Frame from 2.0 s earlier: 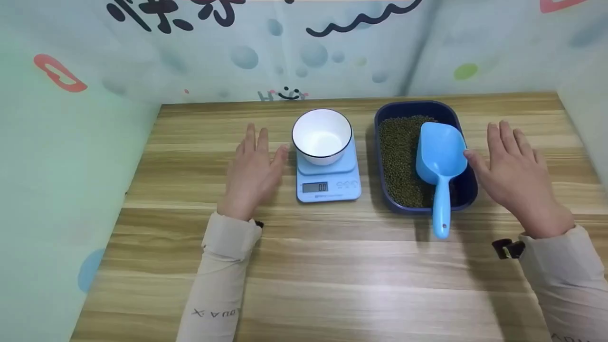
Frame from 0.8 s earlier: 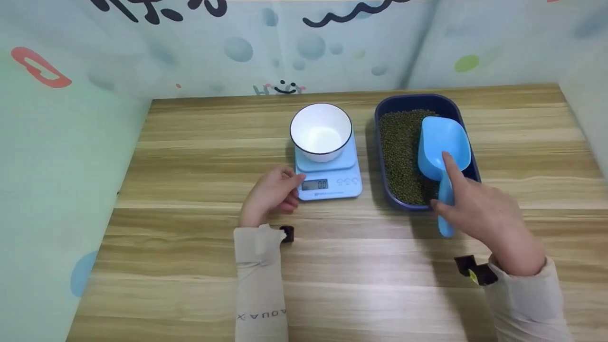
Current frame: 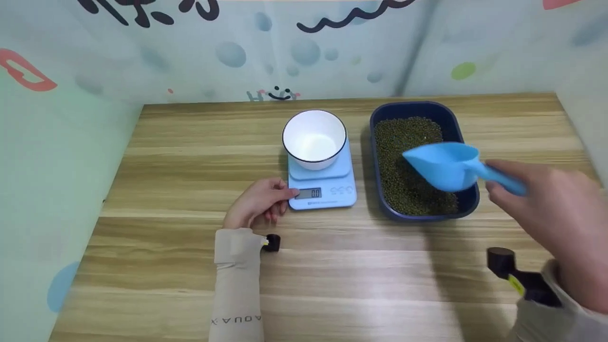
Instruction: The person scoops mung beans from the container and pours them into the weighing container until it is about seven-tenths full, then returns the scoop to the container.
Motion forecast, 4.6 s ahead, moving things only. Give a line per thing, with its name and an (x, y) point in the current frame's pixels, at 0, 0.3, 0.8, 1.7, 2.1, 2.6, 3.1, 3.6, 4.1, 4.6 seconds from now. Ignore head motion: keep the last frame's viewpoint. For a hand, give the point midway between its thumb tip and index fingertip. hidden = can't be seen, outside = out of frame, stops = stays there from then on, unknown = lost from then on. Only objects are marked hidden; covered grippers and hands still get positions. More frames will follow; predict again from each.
light blue plastic scoop: (456, 168) (474, 188) (452, 189) (437, 179) (431, 173) (424, 169) (420, 158) (421, 162) (420, 163) (427, 161)
right hand: (489, 166) (511, 186) (476, 179) (464, 185) (451, 180) (443, 177) (433, 162) (439, 170) (435, 171) (445, 171)

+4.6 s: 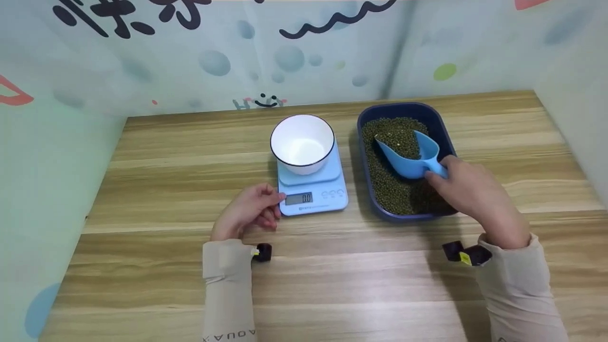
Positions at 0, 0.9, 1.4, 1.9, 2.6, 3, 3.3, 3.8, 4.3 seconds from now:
light blue plastic scoop: (415, 160) (434, 144) (441, 137) (443, 132) (438, 132) (441, 131) (439, 130) (409, 128) (367, 123)
right hand: (434, 169) (452, 161) (462, 154) (466, 151) (462, 152) (467, 153) (466, 151) (435, 149) (393, 144)

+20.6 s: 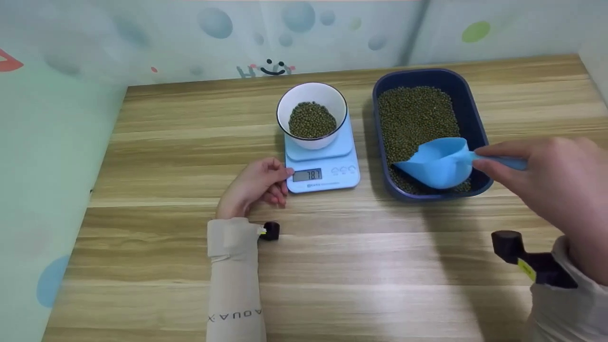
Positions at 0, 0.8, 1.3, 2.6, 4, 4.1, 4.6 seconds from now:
light blue plastic scoop: (448, 162) (434, 152) (425, 139) (417, 132) stops
right hand: (477, 152) (453, 143) (442, 133) (428, 133) (433, 158) (431, 157) (432, 152)

